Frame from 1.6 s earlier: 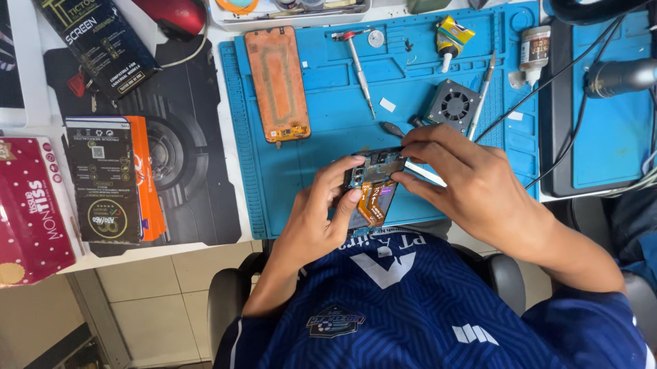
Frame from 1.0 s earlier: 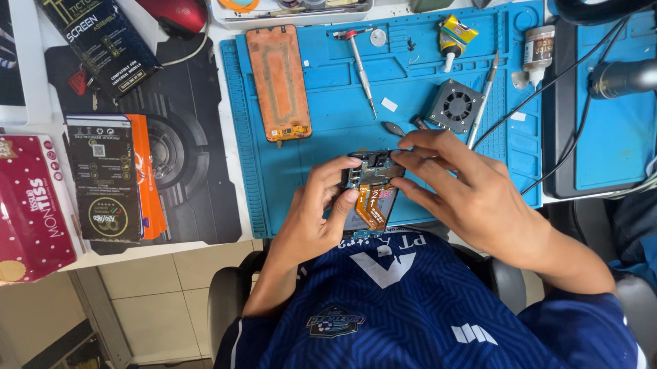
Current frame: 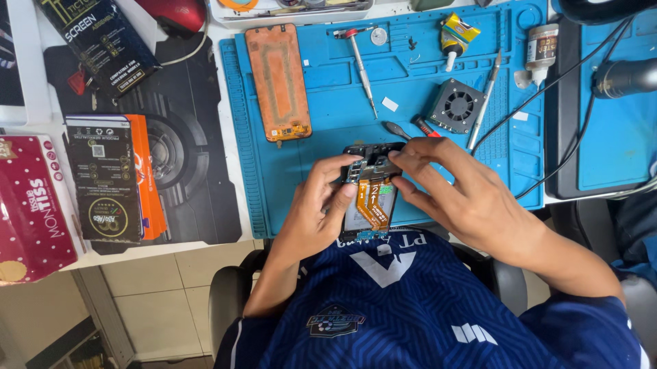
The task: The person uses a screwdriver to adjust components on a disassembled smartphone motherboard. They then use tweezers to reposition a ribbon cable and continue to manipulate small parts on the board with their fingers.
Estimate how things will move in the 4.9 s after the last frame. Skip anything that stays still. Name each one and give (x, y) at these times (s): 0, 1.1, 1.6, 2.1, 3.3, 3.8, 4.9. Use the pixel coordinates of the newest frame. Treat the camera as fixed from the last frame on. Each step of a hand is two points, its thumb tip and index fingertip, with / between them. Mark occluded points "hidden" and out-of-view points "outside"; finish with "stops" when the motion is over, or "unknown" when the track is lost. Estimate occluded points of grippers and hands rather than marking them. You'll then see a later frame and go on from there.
left hand: (353, 185)/(353, 158) (349, 182)/(352, 153) (353, 191)/(350, 155) (353, 191)/(350, 155) (344, 192)/(341, 156) (343, 193)/(342, 159) (338, 196)/(335, 160)
right hand: (400, 187)/(396, 158) (410, 165)/(414, 148) (410, 158)/(417, 143) (411, 165)/(421, 146) (402, 171)/(408, 145) (400, 173)/(407, 148) (401, 179)/(404, 153)

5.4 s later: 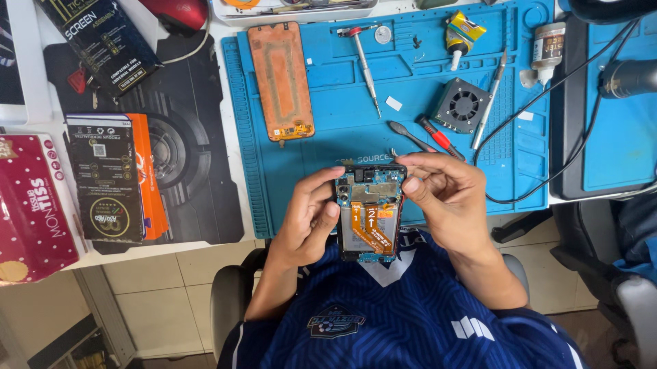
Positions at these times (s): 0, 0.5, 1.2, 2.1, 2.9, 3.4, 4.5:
disassembled smartphone with exposed motherboard: (370, 212) (368, 216) (368, 217) (370, 221) (375, 226) (376, 229) (380, 234)
left hand: (337, 208)/(337, 169) (334, 208)/(333, 173) (332, 207)/(329, 173) (338, 207)/(342, 172) (345, 214)/(344, 184) (346, 215)/(346, 184) (350, 201)/(364, 174)
right hand: (404, 183)/(403, 158) (403, 186)/(400, 163) (401, 186)/(399, 163) (400, 190)/(406, 169) (400, 189)/(413, 175) stops

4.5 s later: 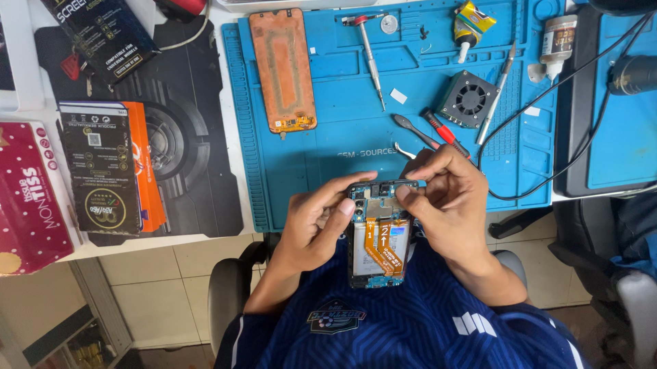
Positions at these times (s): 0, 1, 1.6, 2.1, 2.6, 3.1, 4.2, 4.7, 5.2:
disassembled smartphone with exposed motherboard: (382, 233) (388, 219) (395, 220) (395, 216) (391, 206) (386, 199) (296, 169) (316, 176) (309, 165)
silver screwdriver with red cap: (372, 63) (372, 63) (372, 63) (372, 63) (372, 63) (372, 63) (372, 63) (372, 63) (354, 54)
left hand: (352, 198)/(368, 171) (376, 229)/(384, 195) (387, 219)/(386, 203) (384, 209)/(376, 193) (388, 188)/(380, 167) (389, 169)/(380, 154) (281, 132)/(270, 128) (306, 136)/(293, 132) (299, 128)/(287, 125)
right hand: (402, 189)/(416, 178) (416, 210)/(427, 195) (418, 213)/(432, 200) (423, 204)/(432, 184) (420, 180)/(426, 161) (418, 167)/(422, 140) (415, 172)/(421, 153) (501, 79)/(504, 73) (362, 84)/(366, 56)

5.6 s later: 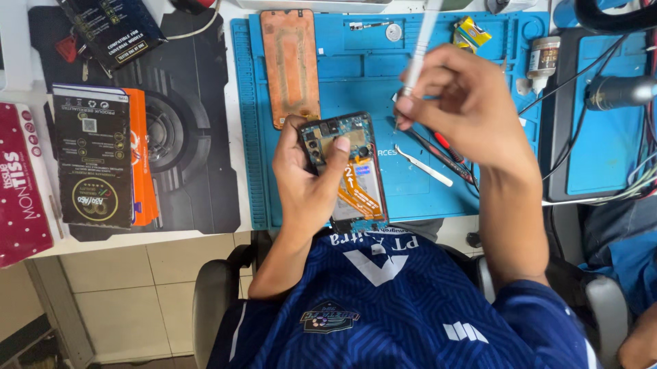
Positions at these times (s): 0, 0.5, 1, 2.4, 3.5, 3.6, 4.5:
disassembled smartphone with exposed motherboard: (345, 170) (377, 194) (381, 190) (388, 189) (389, 186) (389, 186) (388, 195)
silver screwdriver with red cap: (418, 56) (502, 171) (496, 183) (494, 174) (497, 167) (497, 166) (487, 152)
left hand: (345, 139)/(326, 135) (380, 169)/(353, 158) (384, 165)/(358, 153) (392, 154)/(379, 133) (395, 156)/(392, 148) (395, 156)/(392, 147) (394, 162)/(391, 154)
right hand: (403, 105)/(412, 81) (457, 171)/(486, 166) (449, 178)/(478, 178) (437, 164)/(474, 156) (432, 159)/(470, 146) (431, 159)/(471, 145) (423, 155)/(592, 120)

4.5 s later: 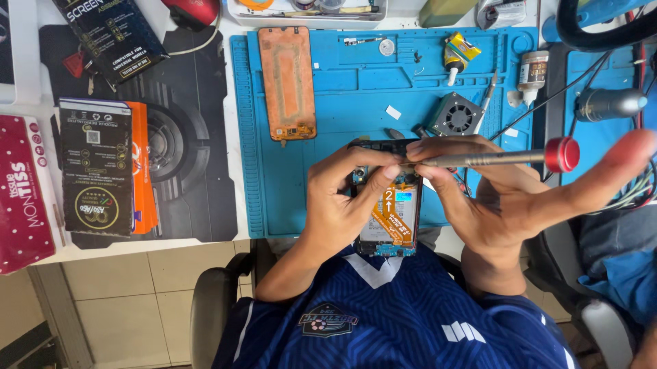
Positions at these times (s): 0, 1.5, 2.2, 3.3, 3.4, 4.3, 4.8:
disassembled smartphone with exposed motherboard: (388, 199) (394, 199) (405, 202) (399, 198) stops
silver screwdriver with red cap: (488, 159) (501, 192) (503, 150) (499, 181) (494, 185) (538, 160) (526, 180)
left hand: (394, 166)/(391, 158) (394, 164)/(396, 150) (409, 172)/(412, 152) (407, 172)/(405, 163) (408, 174)/(405, 163) (402, 169)/(410, 156) (400, 168)/(412, 142)
right hand: (424, 160)/(590, 130) (452, 179)/(574, 202) (463, 156)/(597, 129) (446, 176)/(582, 188) (443, 179)/(573, 194) (483, 163)/(642, 174) (478, 171)/(629, 204)

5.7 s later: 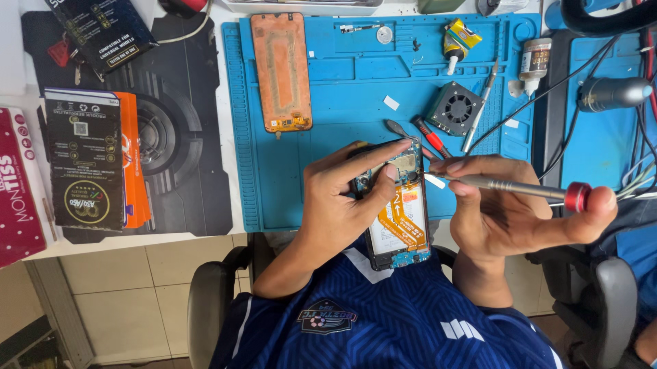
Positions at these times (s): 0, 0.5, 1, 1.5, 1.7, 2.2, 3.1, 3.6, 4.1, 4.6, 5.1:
silver screwdriver with red cap: (507, 186) (521, 168) (501, 157) (508, 165) (507, 166) (503, 175) (483, 174) (500, 178) (500, 185) (514, 140) (503, 134)
left hand: (390, 168)/(403, 137) (394, 160)/(407, 141) (408, 173)/(408, 157) (409, 172)/(406, 160) (410, 173)/(406, 161) (410, 174)/(406, 162) (411, 178)/(411, 159) (402, 171)/(410, 154) (403, 170)/(412, 153) stops
right hand: (457, 181)/(598, 208) (475, 164)/(630, 166) (459, 160)/(598, 151) (461, 170)/(601, 167) (460, 170)/(598, 170) (458, 170)/(595, 184) (449, 167)/(548, 168) (462, 173)/(584, 184) (460, 173)/(582, 189) (475, 151)/(594, 124) (471, 133)/(572, 104)

